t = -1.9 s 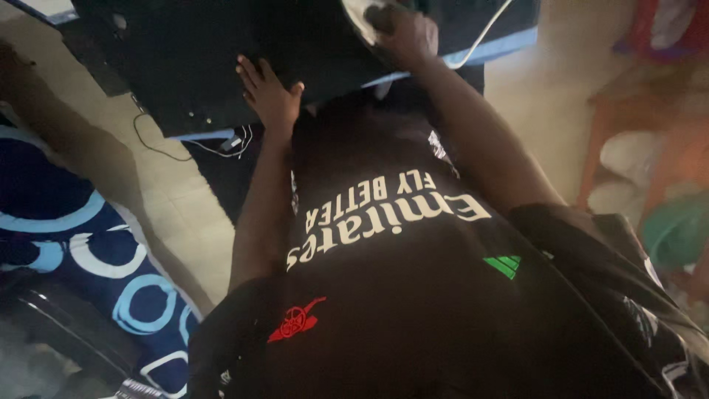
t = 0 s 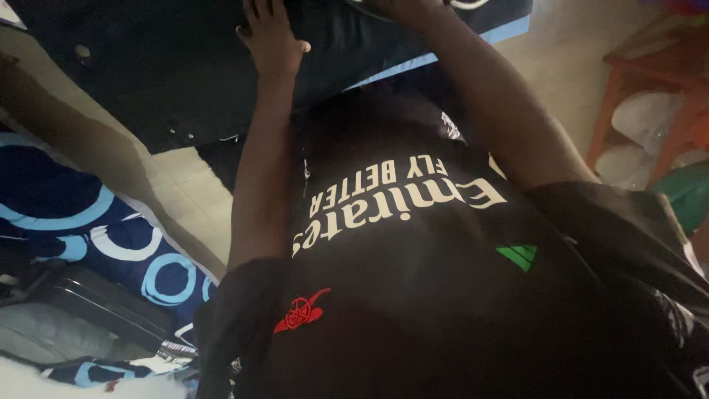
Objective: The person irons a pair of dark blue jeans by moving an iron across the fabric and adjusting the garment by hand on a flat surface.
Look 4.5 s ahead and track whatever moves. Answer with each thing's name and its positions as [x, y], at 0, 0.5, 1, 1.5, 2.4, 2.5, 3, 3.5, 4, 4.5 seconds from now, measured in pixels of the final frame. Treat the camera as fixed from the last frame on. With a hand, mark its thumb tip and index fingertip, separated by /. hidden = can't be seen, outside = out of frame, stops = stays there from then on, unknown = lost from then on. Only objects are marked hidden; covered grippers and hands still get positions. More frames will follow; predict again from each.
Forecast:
white and silver clothes iron: hidden [377, 14] [354, 3] [369, 6] [338, 2] [337, 2] [357, 5] outside outside outside
left hand: [308, 47]/outside [306, 52]/[270, 9] [313, 75]/[278, 36] [306, 75]/[270, 38] [308, 71]/[273, 34] [309, 72]/[275, 35] [313, 70]/[280, 33] [310, 69]/[273, 27] [307, 74]/[273, 31] [340, 68]/[329, 22]

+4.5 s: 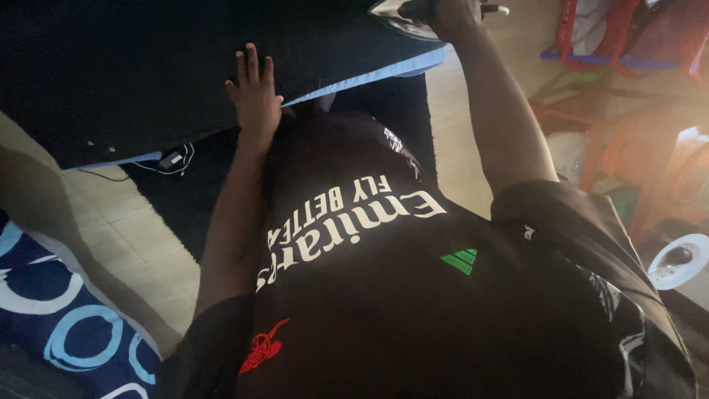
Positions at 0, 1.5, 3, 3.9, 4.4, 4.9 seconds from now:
white and silver clothes iron: [414, 13] [398, 8] [368, 28] [320, 28] [316, 49] [330, 45]
left hand: [282, 99]/[269, 58] [274, 99]/[257, 58] [263, 90]/[254, 56] [288, 102]/[282, 71] [274, 105]/[269, 83] [237, 113]/[224, 103]
right hand: [409, 13]/[420, 8] [394, 12]/[403, 0] [365, 44]/[366, 18] [324, 42]/[325, 11] [318, 61]/[312, 35] [344, 49]/[327, 39]

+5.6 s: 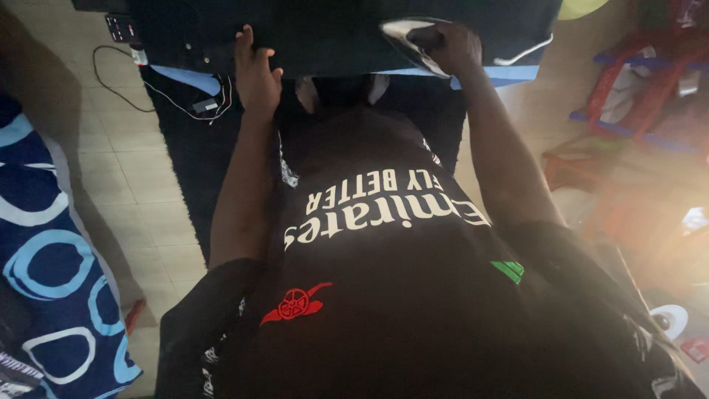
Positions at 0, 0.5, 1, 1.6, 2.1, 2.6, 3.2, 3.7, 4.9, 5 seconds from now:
white and silver clothes iron: [423, 42] [362, 13] [413, 15] [445, 26] [469, 30] [481, 32] [475, 40] [458, 42] [425, 39] [423, 41]
right hand: [423, 51]/[425, 37] [374, 15]/[378, 12] outside [447, 12]/outside [471, 22]/[488, 6] [481, 33]/[495, 19] [473, 44]/[484, 44] [459, 50]/[471, 38] [426, 48]/[438, 32] [422, 51]/[437, 34]

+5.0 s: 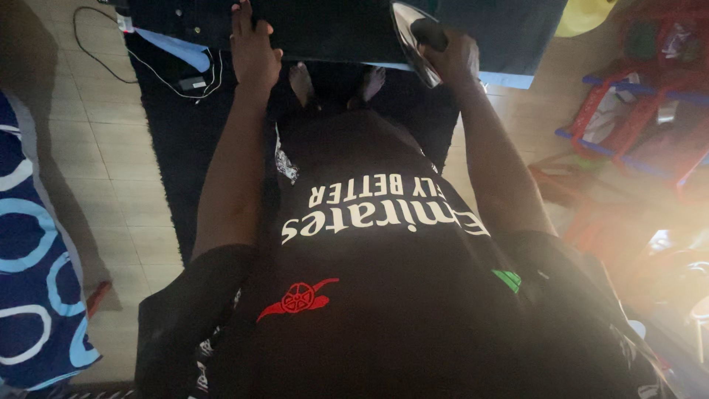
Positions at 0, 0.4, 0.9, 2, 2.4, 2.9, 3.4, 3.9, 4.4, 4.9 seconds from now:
white and silver clothes iron: [425, 39] [416, 25] [411, 25] [540, 93] hidden hidden hidden [458, 11] [456, 9] [421, 23]
left hand: [278, 50]/[266, 30] [279, 49]/[267, 28] [279, 50]/[265, 27] [284, 39]/[274, 22] [295, 46]/[284, 29] [300, 50]/[286, 39] [281, 52]/[276, 56] [286, 50]/[287, 54] [281, 44]/[282, 49] [281, 42]/[285, 45]
right hand: [424, 48]/[440, 33] [415, 27]/[428, 9] [409, 26]/[424, 11] [495, 98]/[493, 68] [507, 50]/[521, 26] unknown

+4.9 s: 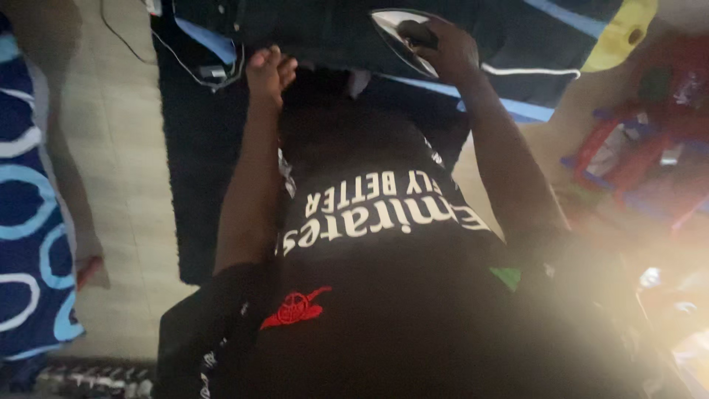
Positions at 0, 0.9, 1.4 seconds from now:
white and silver clothes iron: [412, 38] [415, 35] [399, 27]
dark blue jeans: [354, 33] [378, 52] [455, 54]
left hand: [274, 48]/[278, 51] [273, 45]/[260, 40] [288, 41]/[278, 33]
right hand: [415, 50]/[425, 23] [412, 39]/[430, 18] [399, 41]/[417, 20]

